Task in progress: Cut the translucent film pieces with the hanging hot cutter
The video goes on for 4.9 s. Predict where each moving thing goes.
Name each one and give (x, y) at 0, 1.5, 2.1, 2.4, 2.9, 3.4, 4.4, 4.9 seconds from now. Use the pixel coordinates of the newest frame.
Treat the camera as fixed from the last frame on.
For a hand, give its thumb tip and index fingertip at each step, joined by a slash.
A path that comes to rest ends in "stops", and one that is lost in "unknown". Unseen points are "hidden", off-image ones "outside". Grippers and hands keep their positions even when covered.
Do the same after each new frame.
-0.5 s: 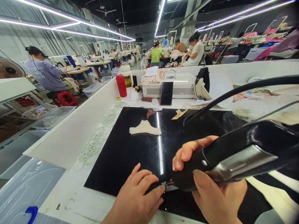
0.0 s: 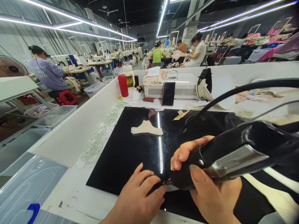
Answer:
black handheld hot cutter: (236, 156) (264, 141) (251, 141) (255, 148) (255, 159) (278, 157) (286, 152) (258, 140)
translucent film piece: (171, 187) (185, 180) (182, 179) (181, 181) (174, 182) (179, 173) (169, 170) (169, 174)
left hand: (163, 194)/(166, 189) (175, 193)/(185, 171) (179, 207)/(185, 169) (180, 210)/(186, 169) (179, 209)/(187, 173) (176, 201)/(176, 179) (160, 157)/(164, 161) (179, 203)/(181, 168)
right hand: (191, 160)/(196, 150) (214, 146)/(229, 134) (207, 146)/(221, 135) (210, 153)/(220, 139) (211, 167)/(217, 145) (229, 158)/(239, 142) (230, 154)/(243, 140) (211, 145)/(226, 133)

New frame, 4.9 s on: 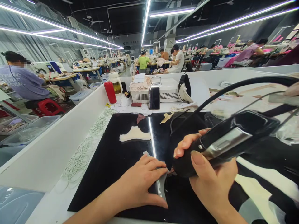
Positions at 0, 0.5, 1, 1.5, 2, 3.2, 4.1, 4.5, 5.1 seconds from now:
black handheld hot cutter: (224, 140) (222, 142) (225, 144) (220, 142) (224, 149) (239, 168) (239, 156) (240, 160) (248, 154)
translucent film piece: (160, 180) (160, 181) (160, 181) (160, 181) (160, 182) (162, 181) (167, 182) (167, 182) (171, 178)
left hand: (172, 211)/(171, 173) (170, 212)/(171, 173) (169, 214)/(171, 173) (170, 213)/(171, 173) (170, 212)/(172, 173) (168, 200)/(170, 172) (164, 191)/(169, 182) (165, 192)/(169, 182) (164, 200)/(172, 187)
right hand: (190, 148)/(202, 135) (187, 150)/(199, 138) (188, 151)/(201, 138) (187, 149)/(200, 138) (188, 157)/(198, 144) (200, 178)/(206, 157) (198, 167)/(207, 148) (195, 167)/(204, 149) (205, 163)/(215, 147)

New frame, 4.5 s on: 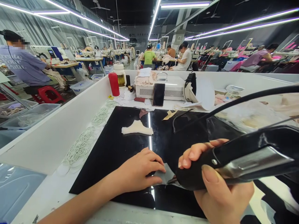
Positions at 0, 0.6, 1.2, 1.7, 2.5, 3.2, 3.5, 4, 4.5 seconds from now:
black handheld hot cutter: (243, 159) (253, 154) (245, 161) (239, 165) (264, 151) (263, 150) (268, 149) (261, 145) (271, 130)
translucent film piece: (166, 175) (170, 172) (167, 171) (164, 176) (166, 181) (168, 179) (168, 180) (166, 179) (165, 173)
left hand: (162, 183)/(168, 175) (161, 191)/(170, 180) (161, 194)/(172, 181) (163, 197)/(172, 180) (168, 202)/(175, 179) (166, 202)/(174, 179) (166, 200)/(175, 180) (161, 178)/(167, 166) (158, 171)/(159, 171)
right hand: (201, 161)/(212, 145) (211, 158)/(222, 144) (202, 165)/(212, 148) (197, 171)/(206, 152) (222, 153)/(238, 142) (224, 149)/(239, 140) (227, 145)/(244, 139) (223, 143)/(239, 138) unknown

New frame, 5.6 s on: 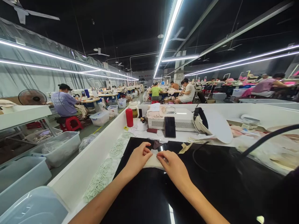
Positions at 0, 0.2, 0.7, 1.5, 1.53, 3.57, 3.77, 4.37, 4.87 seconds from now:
left hand: (151, 154)/(152, 146) (153, 155)/(152, 149) (153, 157)/(154, 152) outside outside (187, 219)/(187, 220) (191, 223)/(188, 221) (186, 213)/(179, 212) (180, 210)/(177, 209)
right hand: (157, 157)/(158, 158) (155, 159)/(157, 158) (163, 205)/(161, 206) outside outside outside outside outside outside

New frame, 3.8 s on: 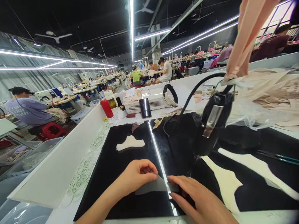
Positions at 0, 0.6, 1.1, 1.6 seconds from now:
left hand: (158, 178)/(157, 177) (153, 172)/(150, 174) (151, 172)/(149, 172) (150, 170)/(151, 170)
right hand: (175, 192)/(168, 180) (174, 185)/(172, 193) (178, 188)/(176, 200) (179, 191)/(174, 200)

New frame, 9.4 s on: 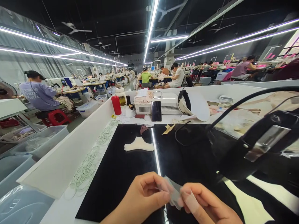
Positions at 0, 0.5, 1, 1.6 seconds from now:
translucent film piece: (175, 192) (171, 200) (169, 190) (166, 189)
left hand: (175, 198)/(168, 199) (179, 208)/(177, 211) (164, 186)/(163, 178) (160, 186)/(158, 192)

